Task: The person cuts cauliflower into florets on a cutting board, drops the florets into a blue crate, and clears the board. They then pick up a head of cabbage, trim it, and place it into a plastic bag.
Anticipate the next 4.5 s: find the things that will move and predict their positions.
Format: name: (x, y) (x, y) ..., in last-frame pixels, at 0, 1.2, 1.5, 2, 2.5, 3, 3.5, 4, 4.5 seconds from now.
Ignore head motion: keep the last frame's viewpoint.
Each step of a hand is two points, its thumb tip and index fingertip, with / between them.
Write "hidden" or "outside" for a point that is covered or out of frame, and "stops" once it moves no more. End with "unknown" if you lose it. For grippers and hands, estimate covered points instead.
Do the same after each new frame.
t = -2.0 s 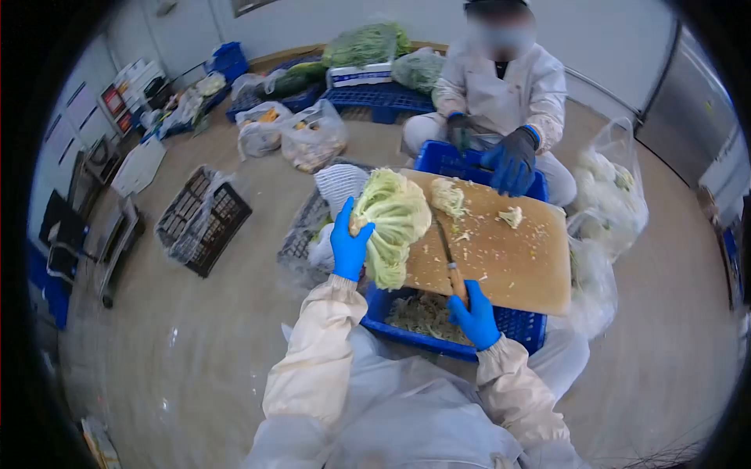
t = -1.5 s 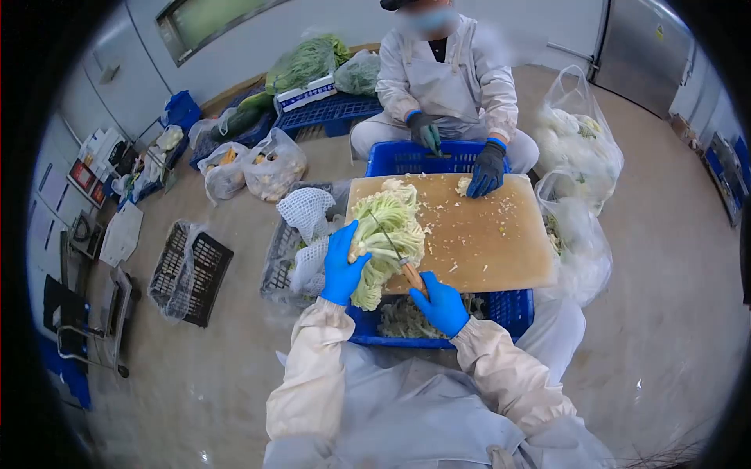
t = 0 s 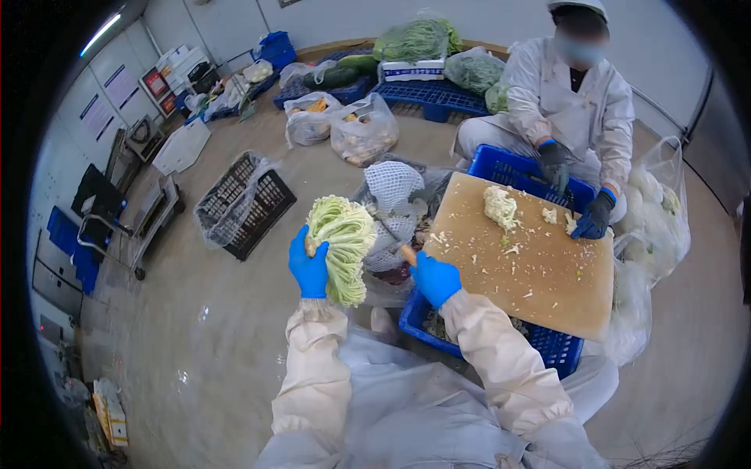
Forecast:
wooden-handled knife: (402, 246) (376, 260) (400, 249) (407, 256) (445, 259) (501, 283) (497, 283) (505, 296) (493, 294)
cauliflower head with stalk: (340, 243) (335, 250) (327, 252) (343, 251) (369, 237) (490, 254) stops
left hand: (324, 245)/(306, 229) (327, 251)/(309, 231) (320, 252)/(300, 235) (336, 252)/(318, 232) (359, 248)/(347, 219) (465, 265)/(483, 242) (468, 264)/(486, 242) (470, 259)/(488, 237) (466, 261)/(481, 238)
right hand: (412, 269)/(422, 263) (397, 279)/(401, 269) (407, 272)/(415, 263) (407, 277)/(408, 282) (441, 286)/(446, 290) (500, 311)/(507, 309) (499, 305)/(501, 309) (501, 320)/(501, 325) (485, 318)/(483, 325)

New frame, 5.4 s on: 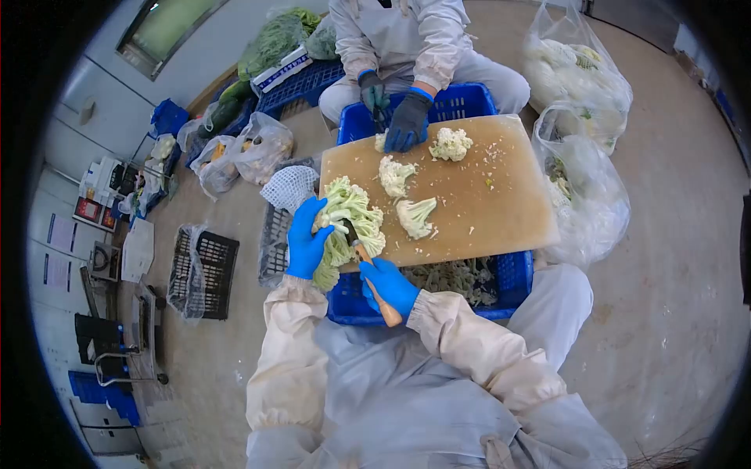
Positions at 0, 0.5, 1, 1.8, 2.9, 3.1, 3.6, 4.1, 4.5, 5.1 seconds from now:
wooden-handled knife: (360, 250) (346, 261) (379, 233) (360, 225) (356, 217) (357, 216) (330, 265) (341, 256) (341, 253) (362, 271)
cauliflower head with stalk: (346, 223) (347, 222) (352, 202) (332, 224) (327, 212) (309, 209) (294, 223) (309, 223) stops
large cauliflower floret: hidden hidden hidden hidden hidden hidden (321, 216) (336, 216) stops
left hand: (330, 229)/(322, 202) (330, 228)/(323, 202) (341, 199)/(329, 171) (317, 220)/(308, 193) (315, 201)/(308, 174) (291, 205)/(280, 188) (291, 235)/(276, 224) (307, 236)/(296, 224) (309, 235)/(294, 224) (314, 236)/(297, 227)
right hand: (359, 265)/(363, 275) (348, 270)/(351, 285) (382, 255)/(387, 264) (366, 249)/(379, 249) (354, 231)/(363, 245) (353, 234)/(364, 243) (330, 289)/(343, 287) (343, 280)/(358, 276) (344, 278)/(359, 275) (366, 291)/(383, 288)

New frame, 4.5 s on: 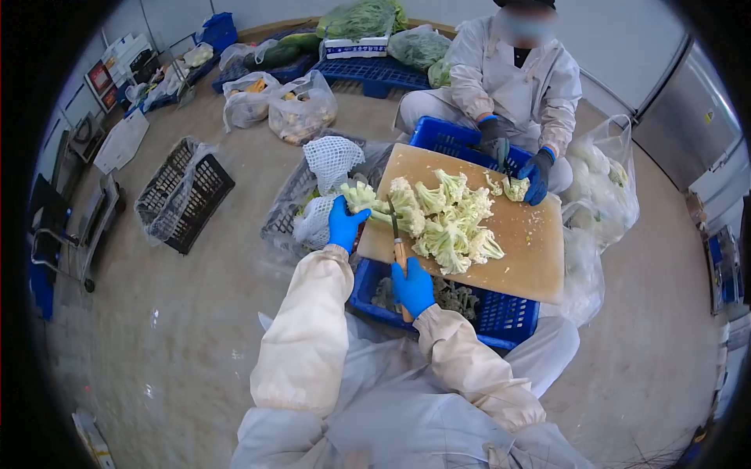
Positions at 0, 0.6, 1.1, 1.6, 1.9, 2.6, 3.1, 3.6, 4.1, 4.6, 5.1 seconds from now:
wooden-handled knife: (398, 243) (405, 267) (416, 265) (443, 261) (461, 261) (414, 265) (421, 295) (413, 275) (415, 274) (418, 293) (404, 275)
cauliflower head with stalk: (360, 198) (366, 200) (306, 213) (305, 220) stops
large cauliflower floret: (406, 208) (401, 206) (401, 206) (424, 204) (421, 207) (395, 219) (394, 224) (382, 229) (382, 229) stops
left hand: (369, 211)/(355, 194) (371, 214)/(356, 198) (353, 196)/(342, 172) (402, 205)/(413, 191) (403, 205)/(404, 194) (382, 223)/(379, 209) (381, 221)/(379, 210) (369, 232)/(369, 220) (368, 233)/(369, 220) (364, 232)/(365, 220) (359, 231)/(360, 218)
right hand: (393, 266)/(404, 270) (404, 287)/(416, 290) (417, 288)/(429, 287) (446, 283)/(456, 282) (462, 283)/(472, 282) (413, 290)/(425, 291) (420, 319)/(430, 323) (415, 301)/(425, 302) (417, 299)/(425, 301) (423, 318)/(434, 316) (410, 302)/(422, 299)

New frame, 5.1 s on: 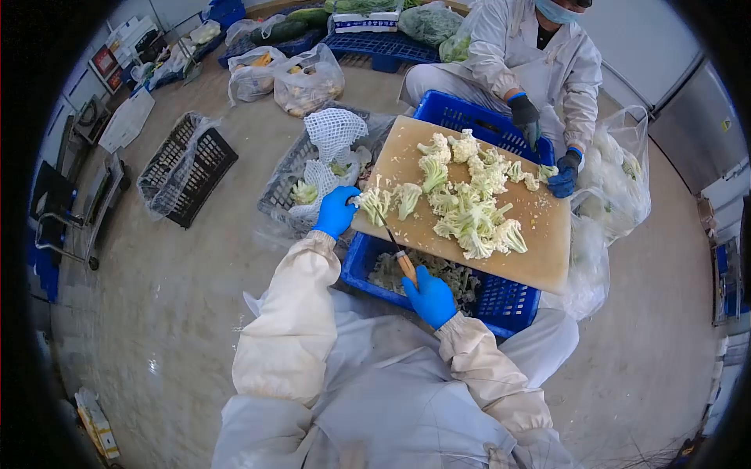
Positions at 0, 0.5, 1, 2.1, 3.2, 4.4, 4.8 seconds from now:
wooden-handled knife: (400, 253) (393, 250) (395, 261) (439, 284) (436, 259) (442, 266) (424, 263)
large cauliflower floret: (374, 204) (374, 203) (375, 204) (390, 231) (408, 218) (390, 212) (399, 219)
left hand: (356, 205)/(358, 192) (356, 207)/(359, 195) (358, 204)/(359, 195) (381, 237)/(383, 227) (402, 203)/(404, 194) (385, 206)/(392, 197) (392, 210)/(394, 202)
right hand: (405, 282)/(418, 280) (399, 278)/(412, 277) (402, 289)/(415, 284) (436, 313)/(449, 311) (435, 286)/(450, 288) (445, 295)/(459, 295) (428, 291)/(442, 289)

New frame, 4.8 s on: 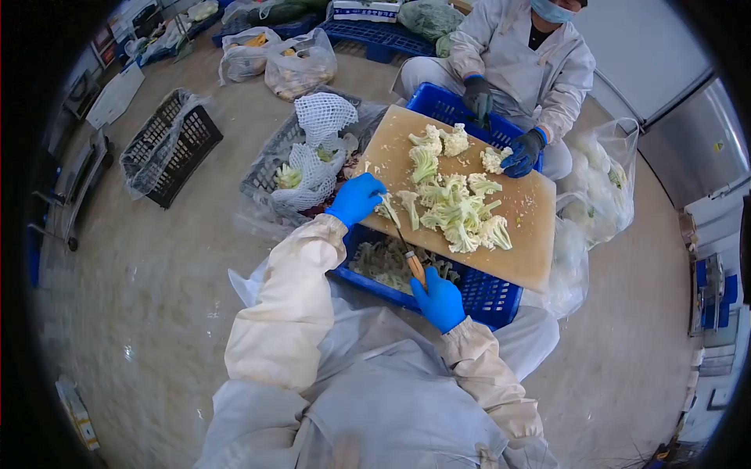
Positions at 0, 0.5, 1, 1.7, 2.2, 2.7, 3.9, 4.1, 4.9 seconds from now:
wooden-handled knife: (410, 253) (420, 252) (441, 283) (434, 271) (435, 264) (421, 254) (451, 280) (449, 268) (409, 244)
long-stemmed cauliflower floret: hidden hidden hidden hidden hidden hidden (455, 194) (420, 194) (388, 196)
left hand: (379, 198)/(382, 190) (383, 203)/(391, 197) (383, 202)/(394, 198) (394, 200)/(406, 193) (393, 192)/(404, 183) (395, 195)/(399, 185) (449, 192)/(453, 178) (418, 188)/(422, 175) (370, 193)/(378, 183)
right hand: (413, 282)/(426, 280) (428, 278)/(442, 275) (447, 309)/(459, 306) (437, 297)/(451, 297) (435, 291)/(448, 290) (423, 282)/(436, 282) (451, 309)/(459, 310) (448, 295)/(456, 298) (410, 272)/(421, 274)

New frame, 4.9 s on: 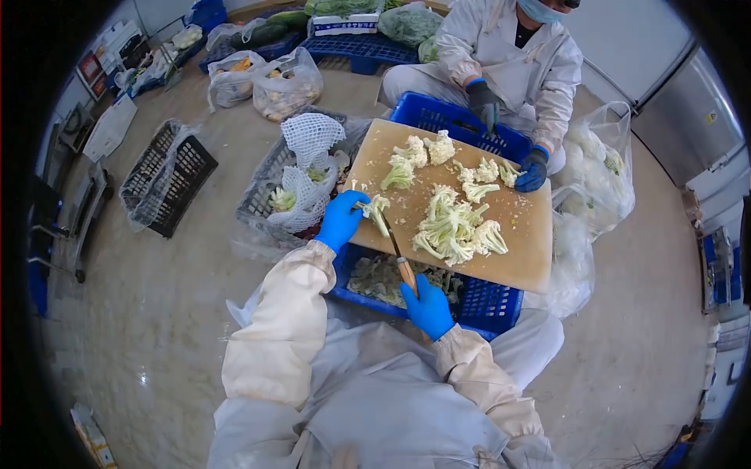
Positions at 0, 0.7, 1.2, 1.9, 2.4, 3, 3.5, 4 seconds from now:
wooden-handled knife: (400, 259) (420, 285) (407, 259) (389, 252) (406, 276) (410, 261) (398, 255) (431, 304)
left hand: (359, 212)/(365, 201) (358, 208)/(363, 203) (345, 207)/(347, 200) (346, 210)/(351, 200) (345, 208)/(354, 199) (366, 210)/(372, 200) (364, 210)/(372, 201) (366, 215)/(376, 205)
right hand: (403, 287)/(415, 288) (426, 311)/(439, 309) (408, 285)/(421, 286) (396, 277)/(411, 275) (414, 302)/(428, 298) (414, 288)/(428, 288) (402, 279)/(416, 280) (437, 328)/(450, 327)

